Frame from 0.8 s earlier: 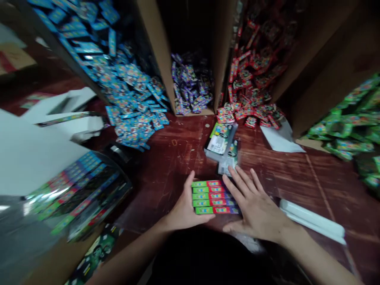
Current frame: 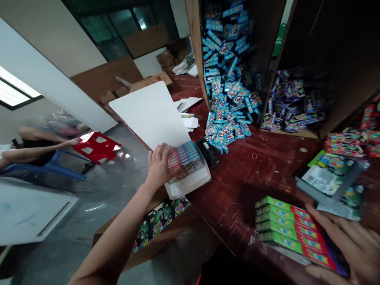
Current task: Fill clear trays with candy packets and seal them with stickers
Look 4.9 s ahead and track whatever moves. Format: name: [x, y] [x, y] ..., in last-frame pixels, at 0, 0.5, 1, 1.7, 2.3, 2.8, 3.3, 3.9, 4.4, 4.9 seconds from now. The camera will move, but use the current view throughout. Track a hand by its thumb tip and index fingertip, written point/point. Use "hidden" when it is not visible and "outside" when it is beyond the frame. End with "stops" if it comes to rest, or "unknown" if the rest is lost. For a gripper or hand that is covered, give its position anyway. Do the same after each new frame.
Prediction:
stack of filled candy trays: hidden hidden hidden [273, 192] [261, 190] [269, 194] [270, 192] hidden hidden hidden
filled green display box with white inner lid: [183, 165] [184, 166] [205, 191] [278, 223] [279, 227] [280, 231] [286, 238] [296, 248] [295, 232] [290, 225]
left hand: [180, 168]/[171, 148] [184, 174]/[180, 147] [205, 212]/[205, 174] [288, 284]/[292, 229] outside/[294, 258] [259, 205]/[254, 181] unknown

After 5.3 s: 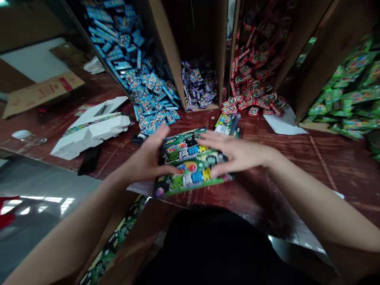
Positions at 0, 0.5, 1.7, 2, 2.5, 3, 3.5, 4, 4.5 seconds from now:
filled green display box with white inner lid: [189, 164] [190, 154] [118, 176] [126, 178] [126, 178] [126, 178] [123, 173] [119, 171] [123, 176]
left hand: [172, 173]/[167, 136] [182, 180]/[185, 158] [132, 194]/[128, 178] [133, 148]/[135, 134] [137, 143]/[143, 139] [136, 143]/[142, 135] [156, 194]/[137, 168] [144, 179]/[140, 167] [109, 189]/[124, 188]
right hand: [220, 176]/[202, 145] [218, 170]/[204, 164] [145, 142]/[151, 140] [148, 140]/[152, 140] [148, 139]/[149, 141] [158, 143]/[159, 144] [154, 180]/[156, 172] [149, 180]/[154, 174] [149, 179]/[161, 166]

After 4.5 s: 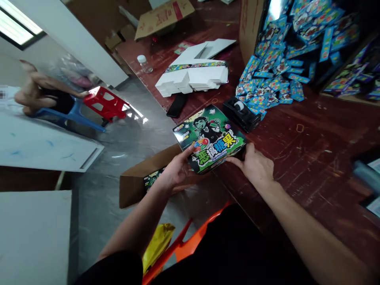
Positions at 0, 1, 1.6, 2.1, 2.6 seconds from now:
filled green display box with white inner lid: [209, 139] hidden [187, 160] [187, 160] hidden
white and green folding box blank: hidden hidden [188, 55] [254, 31] hidden
right hand: [228, 156]/[244, 149] [216, 166]/[217, 155] [218, 161]/[214, 154] [220, 142]/[287, 66] unknown

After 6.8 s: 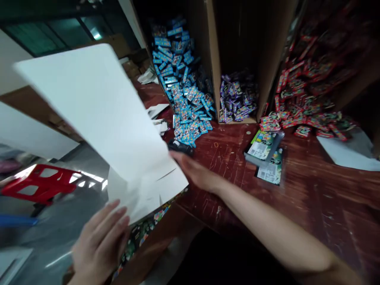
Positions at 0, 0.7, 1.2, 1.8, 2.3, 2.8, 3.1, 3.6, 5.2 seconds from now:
white and green folding box blank: [140, 170] [153, 166] stops
clear tray with printed card: hidden hidden hidden hidden [273, 157] [286, 191] [269, 192] [272, 185] [298, 173]
right hand: [177, 161]/[168, 155] [192, 139]/[196, 128] [230, 94]/[239, 79] [236, 120]/[234, 113] [276, 174]/[272, 160] [299, 174]/[295, 164] [286, 175]/[288, 178] [302, 181]/[296, 171] [364, 205]/[351, 187]

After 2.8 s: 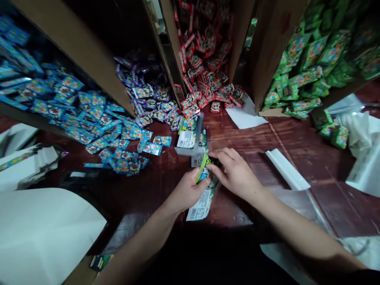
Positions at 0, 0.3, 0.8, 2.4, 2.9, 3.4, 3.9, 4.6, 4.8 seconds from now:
clear tray with printed card: [203, 190] [192, 197] [196, 186] [210, 164] stops
purple candy packet: hidden hidden hidden [254, 159] [245, 162] [243, 160] stops
red candy packet: hidden hidden hidden hidden hidden hidden hidden [242, 119] [251, 139]
green candy packet: hidden hidden hidden hidden hidden hidden hidden [308, 131] [278, 167]
left hand: [213, 179]/[214, 175] [204, 182]/[208, 178] [206, 185]/[206, 183] [223, 171]/[229, 150] [227, 173]/[236, 150] [223, 173]/[225, 160] [219, 113]/[221, 107] [241, 107]/[241, 109] [253, 127]/[255, 128]
right hand: [211, 165]/[208, 154] [204, 169]/[207, 169] [214, 172]/[210, 160] [255, 166]/[248, 153] [245, 147]/[250, 163] [245, 172]/[237, 151] [278, 122]/[285, 102] [310, 124]/[301, 128] [288, 164]/[280, 166]

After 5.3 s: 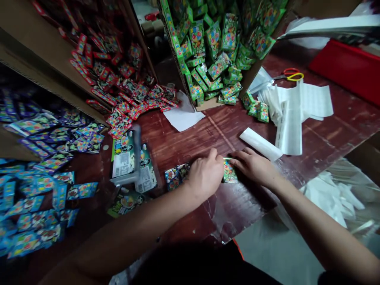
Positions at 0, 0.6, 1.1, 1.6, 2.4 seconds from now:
clear tray with printed card: [128, 203] [128, 203] [128, 203] [147, 236] [146, 222]
blue candy packet: [172, 179] [172, 179] [172, 179] [169, 186] [182, 204]
purple candy packet: [184, 171] [184, 171] [184, 171] [178, 185] [192, 203]
red candy packet: [199, 157] [215, 167] [207, 171] hidden hidden
green candy packet: [230, 170] [233, 163] [221, 169] [206, 167] [206, 167]
left hand: [221, 165]/[218, 165] [222, 172]/[210, 158] [176, 209]/[180, 164] [145, 251]/[156, 212] [159, 234]/[149, 201]
right hand: [232, 162]/[231, 154] [232, 161]/[243, 155] [217, 175]/[216, 149] [185, 206]/[167, 180] [194, 215]/[178, 201]

